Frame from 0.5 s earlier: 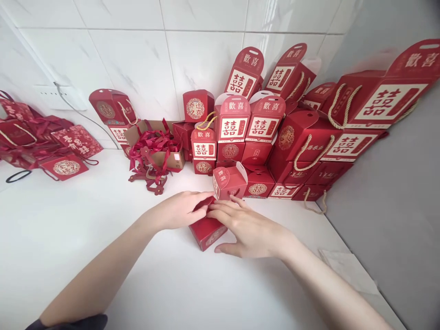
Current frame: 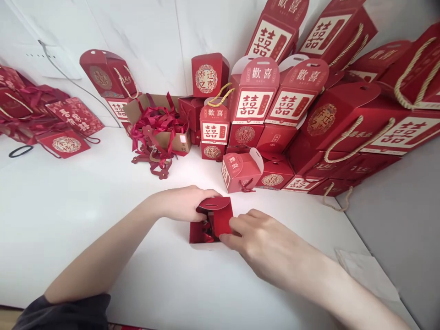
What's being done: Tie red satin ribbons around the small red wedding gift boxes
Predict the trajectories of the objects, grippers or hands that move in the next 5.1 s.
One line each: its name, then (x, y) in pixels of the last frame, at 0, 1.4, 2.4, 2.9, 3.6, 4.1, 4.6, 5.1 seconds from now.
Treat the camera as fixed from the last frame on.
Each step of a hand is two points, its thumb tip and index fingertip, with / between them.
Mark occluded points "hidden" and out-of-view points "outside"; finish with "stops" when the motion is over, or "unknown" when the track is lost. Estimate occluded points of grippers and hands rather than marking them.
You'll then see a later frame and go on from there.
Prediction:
small red gift box with rounded flaps: (211, 221) (253, 243) (253, 243) (253, 243) (253, 243) (253, 243) (249, 233) (251, 236)
red satin ribbon: hidden (164, 151) (232, 204) (278, 195) (254, 259) (247, 269) (307, 248) (319, 248)
left hand: (205, 217)/(222, 210) (175, 147)/(170, 141) (244, 197)/(242, 211) (222, 204)/(214, 214) (237, 190)/(252, 189) (236, 215)/(264, 218) (248, 238)/(237, 219) (248, 261)/(246, 223)
right hand: (245, 241)/(235, 250) (274, 214)/(272, 214) (247, 206)/(234, 188) (361, 177)/(356, 126) (257, 194)/(239, 174) (252, 203)/(244, 179) (410, 141)/outside (350, 169)/(337, 165)

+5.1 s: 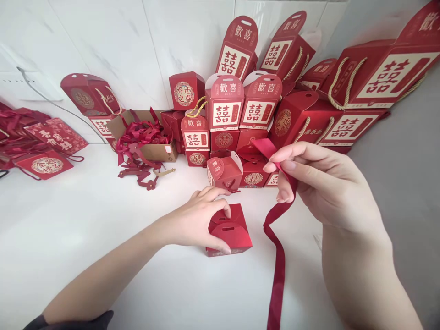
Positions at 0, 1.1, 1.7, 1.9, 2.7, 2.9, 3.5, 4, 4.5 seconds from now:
small red gift box with rounded flaps: (229, 230) (212, 211) (208, 212) (207, 214) (205, 217) (205, 214) (203, 213) (207, 214) (207, 214)
red satin ribbon: (269, 225) (263, 230) (257, 226) (255, 226) (238, 226) (239, 226) (234, 226) (232, 221) (225, 225)
left hand: (230, 255)/(228, 221) (220, 206)/(210, 206) (218, 211)/(220, 201) (214, 211)/(221, 204) (217, 198)/(212, 194) (217, 195)/(210, 193) (213, 193)/(211, 188) (210, 195)/(209, 177) (196, 196)/(200, 195)
right hand: (284, 161)/(275, 160) (237, 201)/(238, 212) (226, 200)/(227, 213) (223, 203)/(221, 214) (220, 193)/(227, 195) (218, 206)/(231, 214) (217, 190)/(215, 186) (226, 183)/(231, 179) (218, 186)/(218, 199)

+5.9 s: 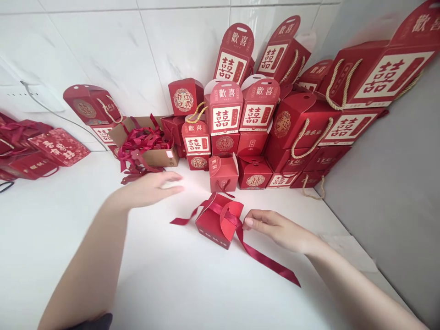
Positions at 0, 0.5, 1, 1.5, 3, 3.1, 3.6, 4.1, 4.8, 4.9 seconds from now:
small red gift box with rounded flaps: (219, 220) (219, 220) (226, 226) (227, 231) stops
red satin ribbon: (232, 219) (236, 221) (230, 215) (228, 214) (245, 180) (249, 181) (241, 181) (241, 184) (238, 182) (238, 182)
right hand: (247, 219)/(251, 232) (244, 225)/(247, 230) (256, 212)/(264, 223) (280, 210)/(270, 199) (258, 151)/(263, 158) (264, 150)/(265, 157) (277, 148)/(268, 150) (272, 147)/(258, 142) (253, 152)/(253, 174) (254, 153)/(255, 174)

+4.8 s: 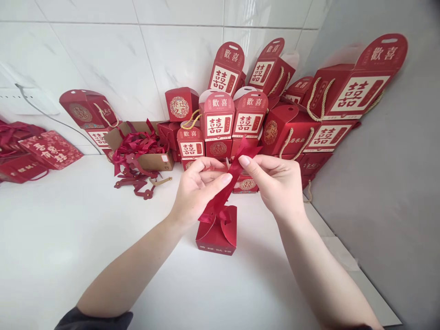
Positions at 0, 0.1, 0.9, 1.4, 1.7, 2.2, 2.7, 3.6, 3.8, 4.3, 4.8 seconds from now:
small red gift box with rounded flaps: (217, 231) (217, 231) (223, 235) (231, 237) (233, 238) (229, 225) (228, 228) (229, 226) (230, 227) (231, 214) (222, 230)
red satin ribbon: (228, 185) (228, 185) (239, 174) (236, 178) (242, 175) (243, 172) (230, 183) (232, 196) (234, 197) (210, 200) (198, 228)
left hand: (233, 176)/(227, 171) (234, 178)/(229, 174) (225, 229)/(233, 225) (230, 232)/(238, 230) (234, 224)/(239, 223) (232, 219)/(236, 214) (232, 219)/(229, 221) (234, 219)/(230, 220) (234, 218)/(231, 220) (231, 207)/(232, 215) (229, 218)/(221, 218)
right hand: (240, 159)/(242, 178) (241, 159)/(243, 178) (253, 132)/(252, 154) (246, 136)/(249, 157) (255, 130)/(257, 155) (256, 138)/(263, 163) (243, 159)/(244, 170) (241, 190)/(244, 194) (248, 190)/(250, 184) (203, 246)/(192, 256) (211, 213)/(211, 211)

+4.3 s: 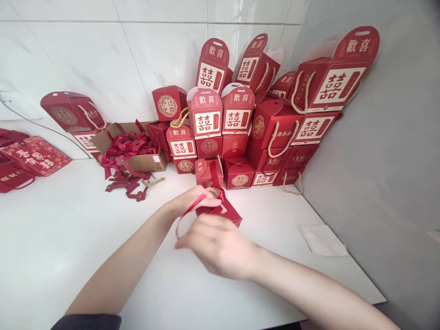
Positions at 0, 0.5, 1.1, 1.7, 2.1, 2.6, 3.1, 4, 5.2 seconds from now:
small red gift box with rounded flaps: (221, 212) (212, 228) (209, 227) (215, 233) (221, 226) stops
red satin ribbon: (200, 199) (189, 227) (200, 219) (228, 228) (224, 227) (227, 228) (229, 229) (228, 231) (231, 216)
left hand: (222, 205)/(224, 213) (220, 215)/(213, 216) (216, 218)/(215, 219) (214, 214)/(215, 217) (211, 216)/(218, 214) (211, 219)/(218, 217) (213, 222)/(221, 220) (216, 222)/(221, 221) (217, 220)/(225, 220)
right hand: (192, 245)/(181, 255) (200, 211)/(201, 209) (223, 243)/(227, 253) (223, 209)/(212, 211) (221, 212)/(214, 212) (226, 213)/(219, 213) (227, 211)/(221, 211) (230, 212)/(222, 212) (231, 206)/(232, 203)

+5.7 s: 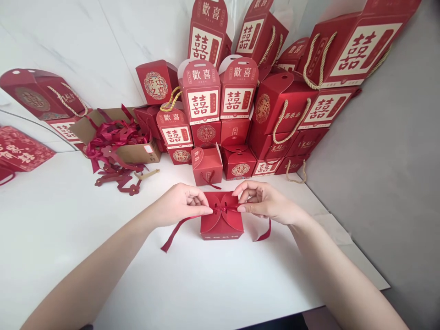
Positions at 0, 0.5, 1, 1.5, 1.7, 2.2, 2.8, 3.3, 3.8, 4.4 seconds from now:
small red gift box with rounded flaps: (221, 216) (219, 218) (218, 217) (216, 219) (216, 219) (216, 219) (213, 216) stops
left hand: (212, 210)/(208, 211) (208, 211)/(192, 216) (205, 211)/(192, 218) (185, 228)/(184, 224) (194, 222)/(193, 221) (201, 217)/(191, 219) (188, 219)/(187, 220) (186, 222)/(185, 223) (206, 208)/(209, 212) (213, 209)/(216, 203)
right hand: (238, 210)/(236, 198) (243, 192)/(252, 212) (238, 208)/(244, 219) (237, 205)/(242, 216) (235, 205)/(239, 215) (232, 207)/(244, 216) (235, 206)/(242, 216) (232, 203)/(238, 214) (231, 203)/(236, 213) (236, 208)/(238, 216)

